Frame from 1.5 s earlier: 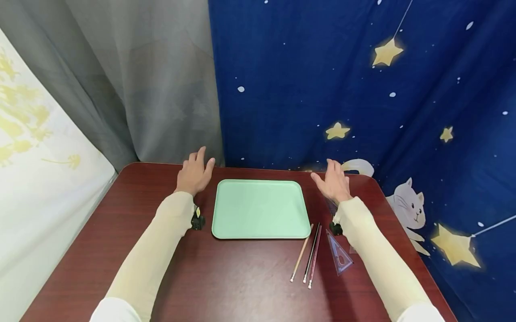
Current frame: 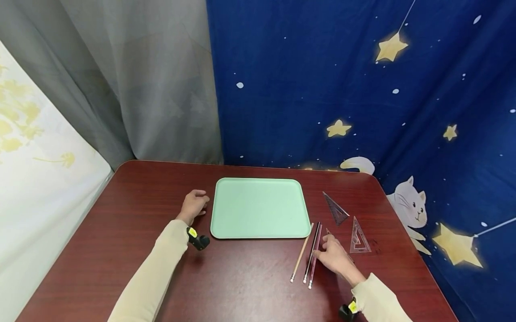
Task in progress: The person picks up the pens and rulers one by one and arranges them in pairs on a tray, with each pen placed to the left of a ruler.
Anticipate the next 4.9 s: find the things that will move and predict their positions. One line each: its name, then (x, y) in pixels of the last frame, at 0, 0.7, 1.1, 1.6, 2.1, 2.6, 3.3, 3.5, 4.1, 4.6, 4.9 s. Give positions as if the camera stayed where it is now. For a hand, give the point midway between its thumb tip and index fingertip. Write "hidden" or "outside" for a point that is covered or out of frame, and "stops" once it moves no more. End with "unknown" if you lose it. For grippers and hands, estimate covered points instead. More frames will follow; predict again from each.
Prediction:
red pencil: (315, 256) (315, 256) (316, 256) (316, 255) (316, 254) (315, 250) (310, 243) (306, 238) (287, 226) (271, 217) (261, 213)
left hand: (201, 195) (204, 203) (205, 204) (208, 204) stops
right hand: (315, 246) (311, 268) (311, 271) (312, 271) (312, 271) (311, 269) (304, 262) (299, 257) (280, 243) (265, 233) (255, 229)

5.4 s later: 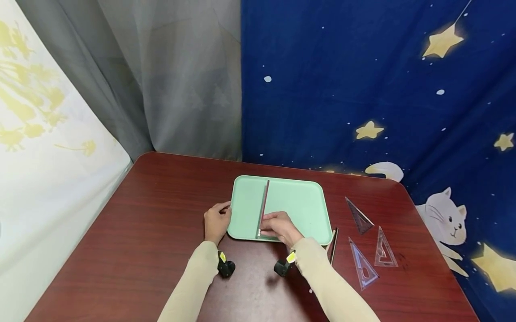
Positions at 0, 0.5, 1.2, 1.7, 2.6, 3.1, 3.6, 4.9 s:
red pencil: (264, 208) (246, 207) (238, 206) stops
right hand: (255, 224) (237, 221) (231, 222) (231, 224) (250, 227) (267, 224) (291, 227) (336, 247)

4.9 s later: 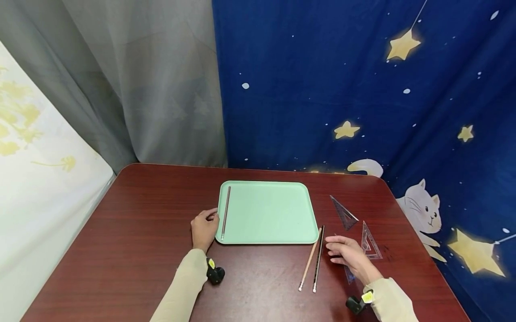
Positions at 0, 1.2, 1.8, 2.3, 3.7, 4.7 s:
blue transparent triangle ruler: (349, 274) (349, 274) (346, 256) (345, 263) (324, 244) (300, 236)
clear triangle ruler: (369, 243) (369, 243) (370, 242) (361, 240) (352, 245) (352, 245)
right hand: (322, 244) (339, 252) (342, 258) (340, 259) (327, 241) (307, 231)

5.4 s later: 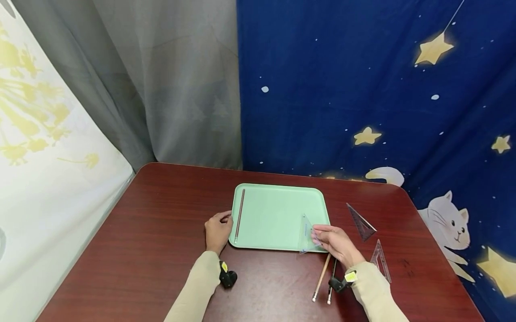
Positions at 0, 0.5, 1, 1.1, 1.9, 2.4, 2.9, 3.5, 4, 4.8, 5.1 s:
blue transparent triangle ruler: (308, 237) (298, 232) (289, 228) (286, 226) (270, 219) (258, 219) (251, 219) stops
right hand: (310, 232) (300, 227) (291, 222) (288, 220) (271, 214) (259, 213) (253, 214) (253, 213) (252, 213) (255, 216) (257, 216)

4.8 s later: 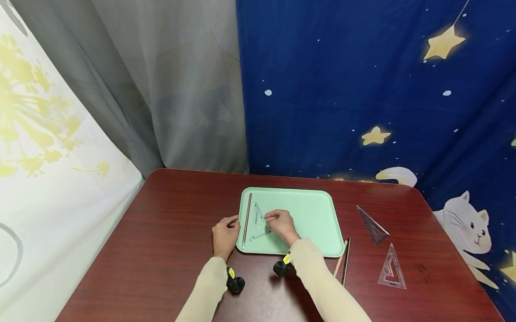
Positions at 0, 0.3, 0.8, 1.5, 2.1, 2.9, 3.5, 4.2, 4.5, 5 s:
black pencil: (346, 264) (346, 264) (346, 264) (346, 264) (346, 264) (346, 264) (346, 264) (346, 264) (353, 285) (354, 282)
right hand: (261, 220) (264, 220) (269, 225) (287, 234) (301, 245) (323, 269) (338, 290) (339, 296) stops

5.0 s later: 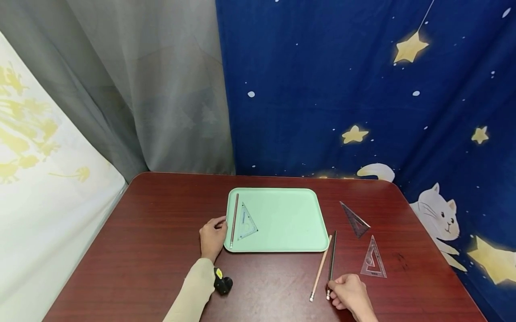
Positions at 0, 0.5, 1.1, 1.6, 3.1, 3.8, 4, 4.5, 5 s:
black pencil: (331, 265) (334, 266) (338, 256) (326, 247) (279, 218) (266, 215) (262, 215) (256, 216) (252, 216)
right hand: (326, 289) (326, 290) (328, 279) (321, 266) (285, 239) (272, 235) (268, 236) (262, 236) (258, 236)

